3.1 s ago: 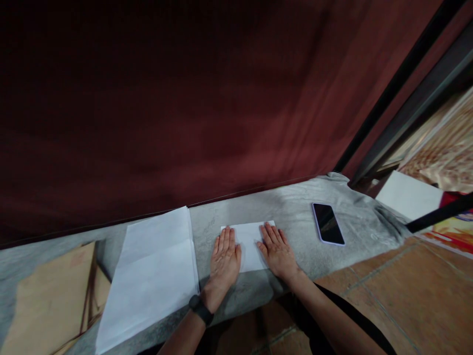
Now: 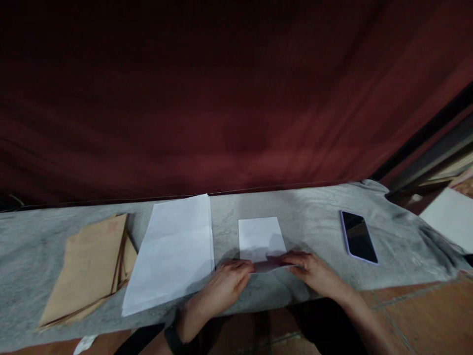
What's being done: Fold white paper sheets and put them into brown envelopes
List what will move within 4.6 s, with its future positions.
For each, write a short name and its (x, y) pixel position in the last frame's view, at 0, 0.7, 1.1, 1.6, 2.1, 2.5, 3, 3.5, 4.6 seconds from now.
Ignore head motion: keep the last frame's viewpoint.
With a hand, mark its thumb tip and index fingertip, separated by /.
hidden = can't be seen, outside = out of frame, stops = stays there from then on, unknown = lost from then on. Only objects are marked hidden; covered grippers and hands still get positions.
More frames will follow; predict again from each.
folded white paper sheet: (262, 247) (262, 240) (261, 238) stops
right hand: (289, 269)/(277, 267) (281, 242)/(284, 251) (278, 238)/(280, 241) (276, 231)/(282, 231) (269, 229)/(271, 223) (259, 241)/(261, 225) (258, 241)/(260, 224) (262, 242)/(259, 225) (263, 248)/(261, 230)

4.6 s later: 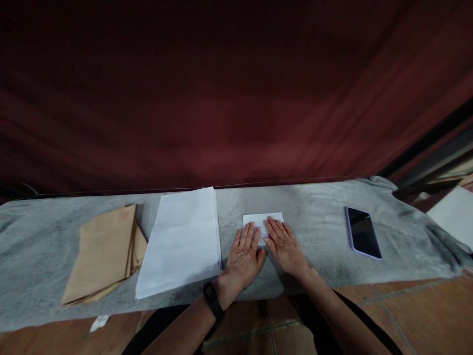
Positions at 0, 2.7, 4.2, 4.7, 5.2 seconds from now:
left hand: (262, 251)/(260, 231) (270, 238)/(269, 221) (250, 237)/(247, 221) unknown
right hand: (267, 240)/(266, 223) (280, 229)/(275, 216) (275, 238)/(280, 220) (261, 249)/(266, 226) (264, 246)/(266, 221)

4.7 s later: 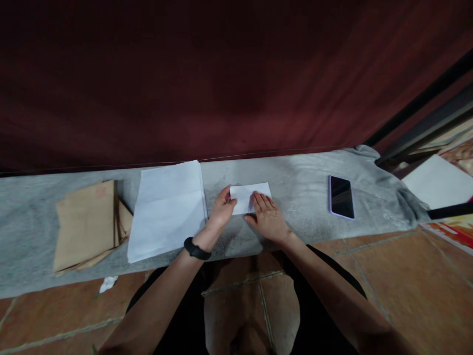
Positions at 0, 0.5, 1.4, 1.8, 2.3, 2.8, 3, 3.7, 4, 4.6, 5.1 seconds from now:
right hand: (247, 216)/(252, 196) (248, 213)/(251, 191) (272, 199)/(272, 192) (272, 202)/(272, 192) (249, 208)/(249, 193) (261, 207)/(262, 191) (267, 207)/(269, 191) (254, 216)/(252, 201) (261, 213)/(261, 197) (267, 211)/(269, 196) (265, 209)/(264, 195)

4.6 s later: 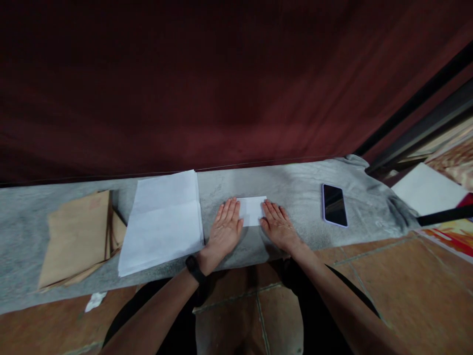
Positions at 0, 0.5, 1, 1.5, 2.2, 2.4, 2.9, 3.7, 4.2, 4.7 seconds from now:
folded white paper sheet: (250, 211) (249, 211) (249, 211) (249, 212) (249, 211) (249, 212) (248, 210) (249, 210) (247, 207) (245, 199)
left hand: (241, 221)/(239, 204) (251, 224)/(251, 207) (247, 222)/(243, 206) (240, 225)/(234, 209) (246, 226)/(247, 209) (246, 225)/(244, 209) (247, 216)/(246, 201) (240, 219)/(234, 203) (231, 207)/(228, 201) (235, 210)/(233, 207)
right hand: (262, 220)/(263, 205) (260, 218)/(259, 204) (256, 220)/(255, 205) (262, 217)/(264, 202) (256, 220)/(256, 204) (264, 218)/(264, 203) (252, 221)/(250, 206) (266, 210)/(265, 205) (265, 202)/(264, 202) (257, 205)/(260, 206)

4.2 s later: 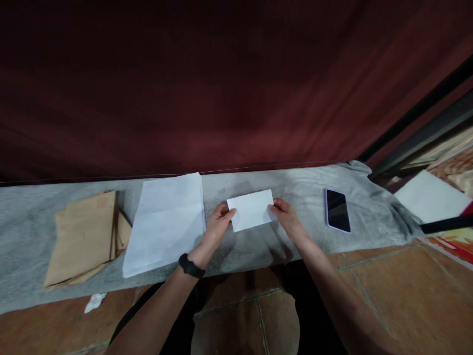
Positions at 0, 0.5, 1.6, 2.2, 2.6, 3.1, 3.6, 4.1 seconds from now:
folded white paper sheet: (251, 210) (249, 203) (253, 196) (249, 213) stops
left hand: (235, 210)/(232, 204) (239, 214)/(237, 210) (240, 211)/(234, 201) (234, 214)/(221, 191) (232, 214)/(235, 195) (254, 231)/(249, 211) (243, 230)/(241, 212) (243, 233)/(245, 215)
right hand: (269, 206)/(268, 206) (261, 209)/(263, 210) (262, 205)/(255, 203) (267, 214)/(268, 214) (263, 216)/(261, 207) (256, 224)/(254, 209) (267, 222)/(267, 206) (248, 227)/(245, 210)

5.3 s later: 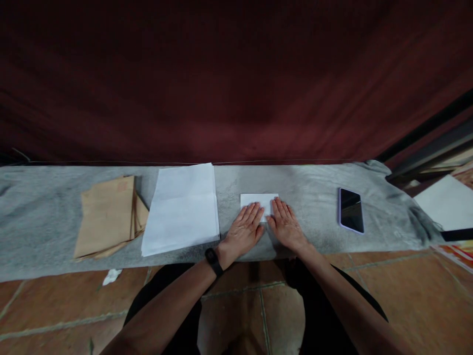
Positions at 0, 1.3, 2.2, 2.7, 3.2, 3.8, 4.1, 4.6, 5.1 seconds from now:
folded white paper sheet: (260, 207) (260, 206) (259, 208) (262, 206) (274, 196) (263, 206) stops
left hand: (262, 228)/(264, 211) (259, 213)/(258, 198) (244, 208)/(242, 197) (249, 205)/(246, 194) (259, 208)/(246, 191) (242, 207)/(244, 182) (252, 209)/(257, 195) (265, 226)/(268, 207) (252, 220)/(250, 202)
right hand: (269, 218)/(273, 201) (262, 211)/(263, 197) (258, 224)/(261, 205) (258, 224)/(260, 203) (282, 198)/(273, 199) (282, 213)/(281, 215) (284, 215)/(284, 219) (267, 214)/(264, 200) (269, 215)/(273, 199)

